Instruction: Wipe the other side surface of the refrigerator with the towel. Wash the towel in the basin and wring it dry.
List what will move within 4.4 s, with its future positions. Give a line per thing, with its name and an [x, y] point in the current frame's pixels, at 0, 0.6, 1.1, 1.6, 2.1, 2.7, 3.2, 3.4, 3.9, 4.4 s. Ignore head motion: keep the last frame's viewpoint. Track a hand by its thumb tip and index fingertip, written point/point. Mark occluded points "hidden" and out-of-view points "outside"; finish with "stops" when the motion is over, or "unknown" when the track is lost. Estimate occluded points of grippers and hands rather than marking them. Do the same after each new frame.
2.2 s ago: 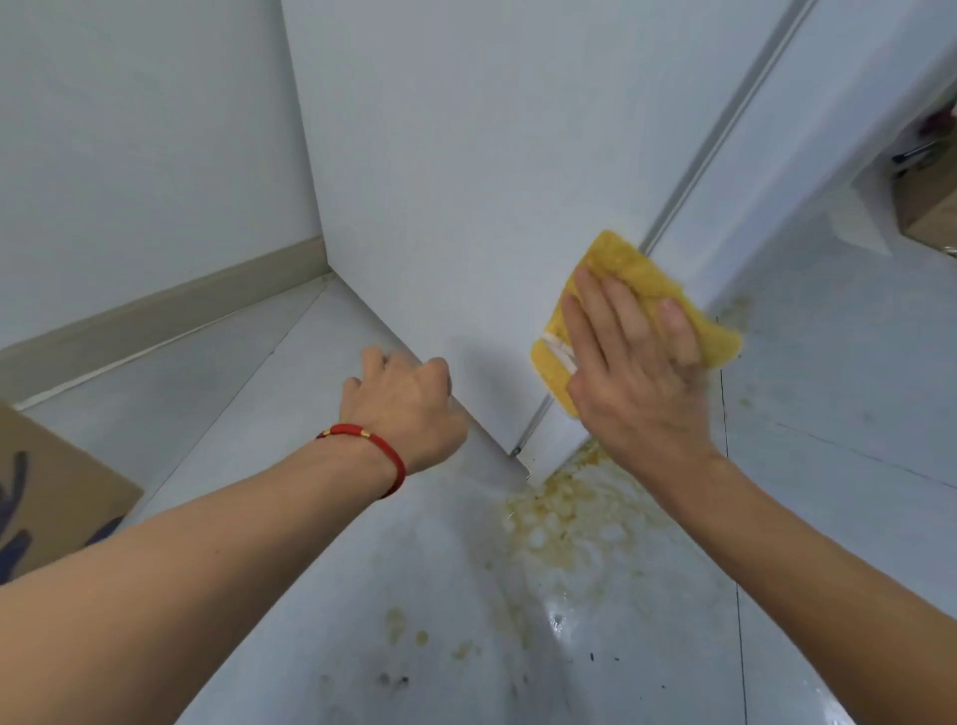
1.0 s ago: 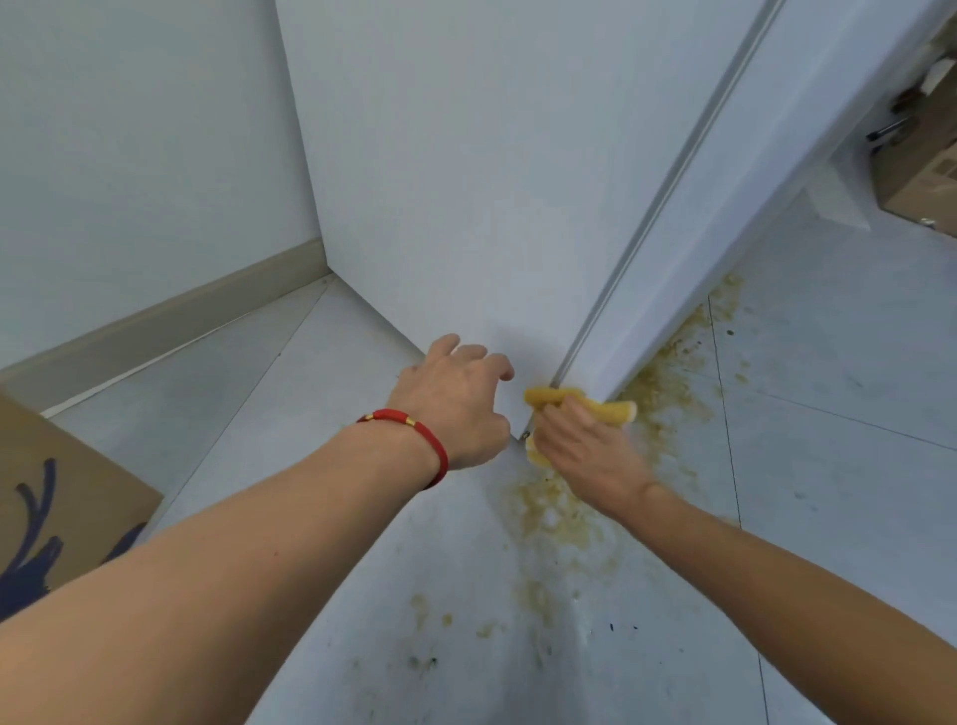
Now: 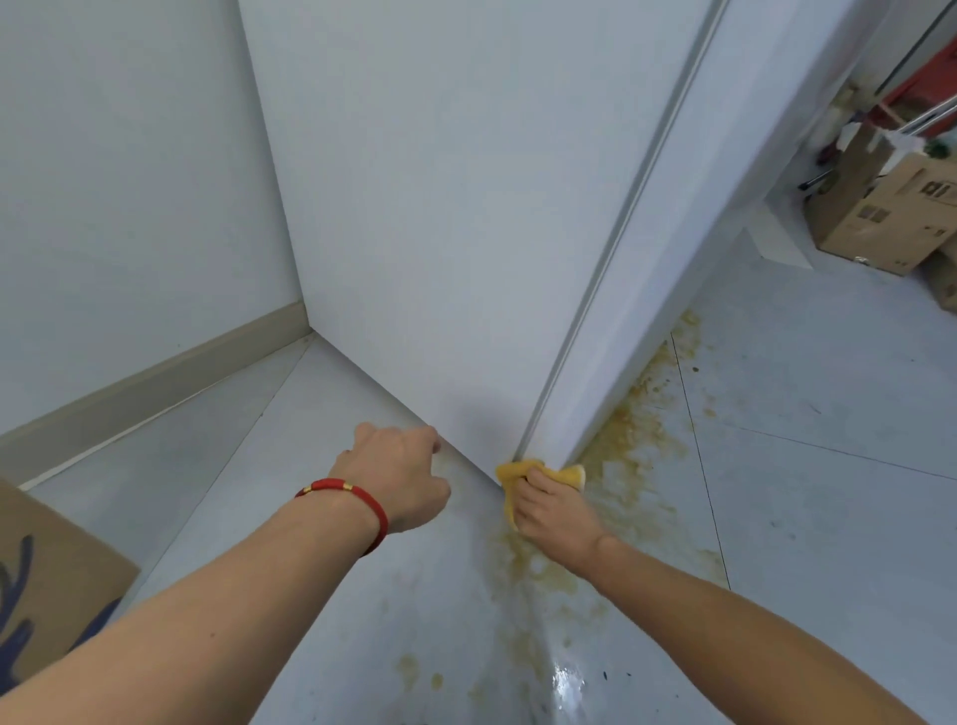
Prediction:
yellow and grey towel: [535, 480] [562, 566] outside hidden hidden hidden hidden hidden hidden hidden
left hand: [429, 472]/[437, 438] [570, 570]/[573, 508] outside unknown
right hand: [548, 513]/[553, 511] [559, 548]/[535, 538] outside unknown

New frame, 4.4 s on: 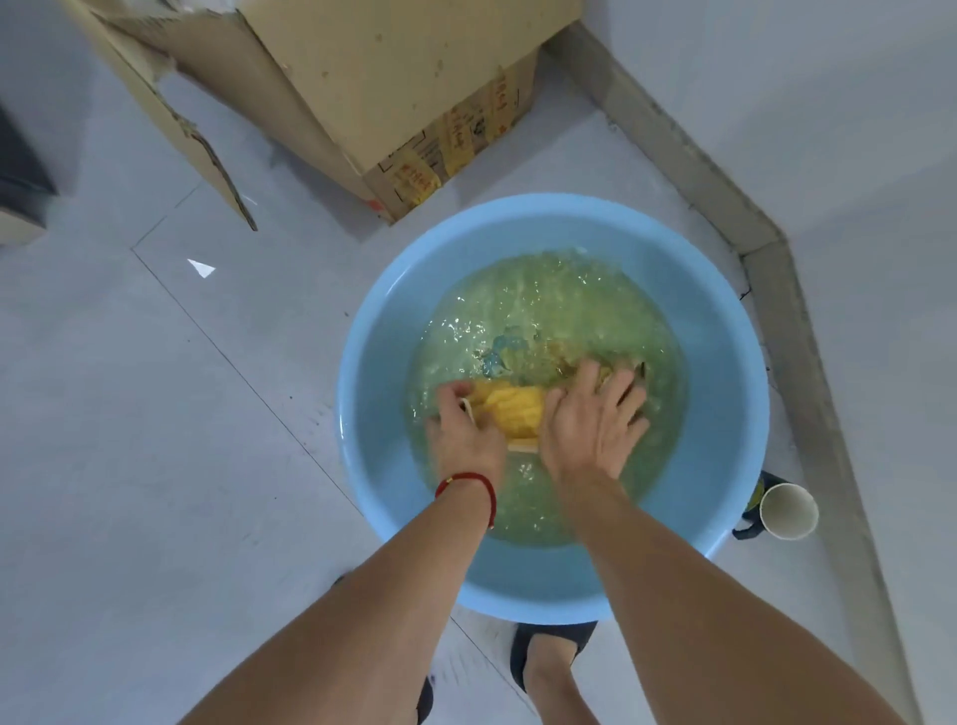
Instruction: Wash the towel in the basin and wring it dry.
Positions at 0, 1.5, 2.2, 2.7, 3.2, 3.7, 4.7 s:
yellow and grey towel: [516, 410] [522, 404] [561, 417] [522, 443] [639, 537] [597, 569] [627, 544]
left hand: [484, 411]/[478, 388] [507, 364]/[496, 378] [581, 390]/[542, 400] [477, 398]/[482, 350] [579, 571]/[603, 431] [506, 428]/[580, 413] [584, 454]/[620, 429]
right hand: [573, 392]/[587, 380] [548, 395]/[534, 366] [616, 375]/[595, 373] [568, 481]/[563, 422] outside/[721, 457] [576, 614]/[497, 567] [605, 493]/[517, 553]

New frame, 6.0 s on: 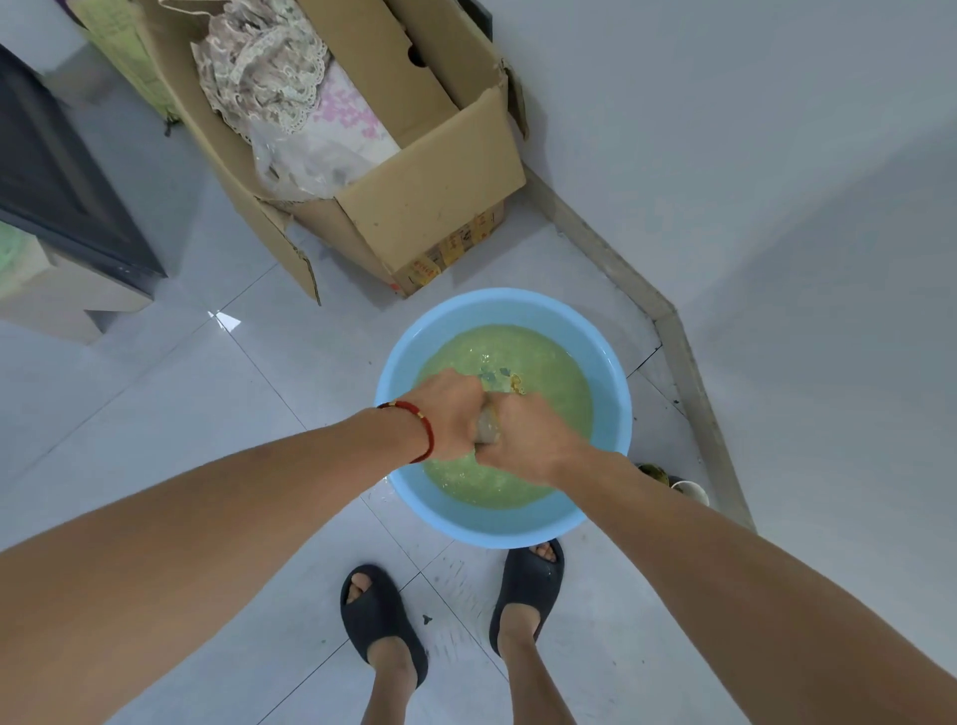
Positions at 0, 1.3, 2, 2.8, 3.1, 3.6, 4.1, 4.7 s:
yellow and grey towel: [487, 423] [511, 449] [510, 442] [324, 628] hidden hidden hidden hidden
left hand: [455, 426]/[455, 431] [487, 451]/[486, 438] [510, 495]/[504, 475] unknown
right hand: [481, 449]/[480, 426] [495, 462]/[493, 396] [534, 440]/[513, 410] [401, 587]/[352, 580] unknown

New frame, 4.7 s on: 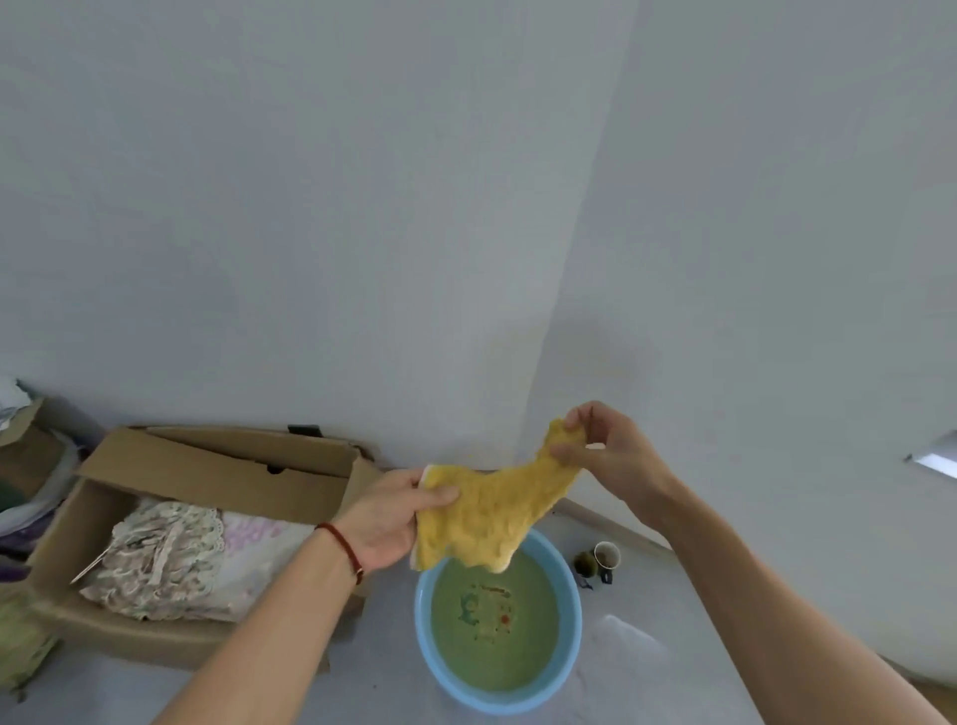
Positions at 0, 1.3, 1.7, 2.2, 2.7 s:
yellow and grey towel: [490, 507] [536, 459] [551, 512] [596, 591] [598, 639]
left hand: [461, 490]/[473, 486] [424, 446]/[447, 452] [469, 439]/[483, 449] [584, 535]/[586, 549] [587, 616]/[582, 598]
right hand: [553, 453]/[566, 434] [637, 451]/[640, 453] [629, 498]/[611, 494] [616, 570]/[611, 579] [620, 629]/[606, 639]

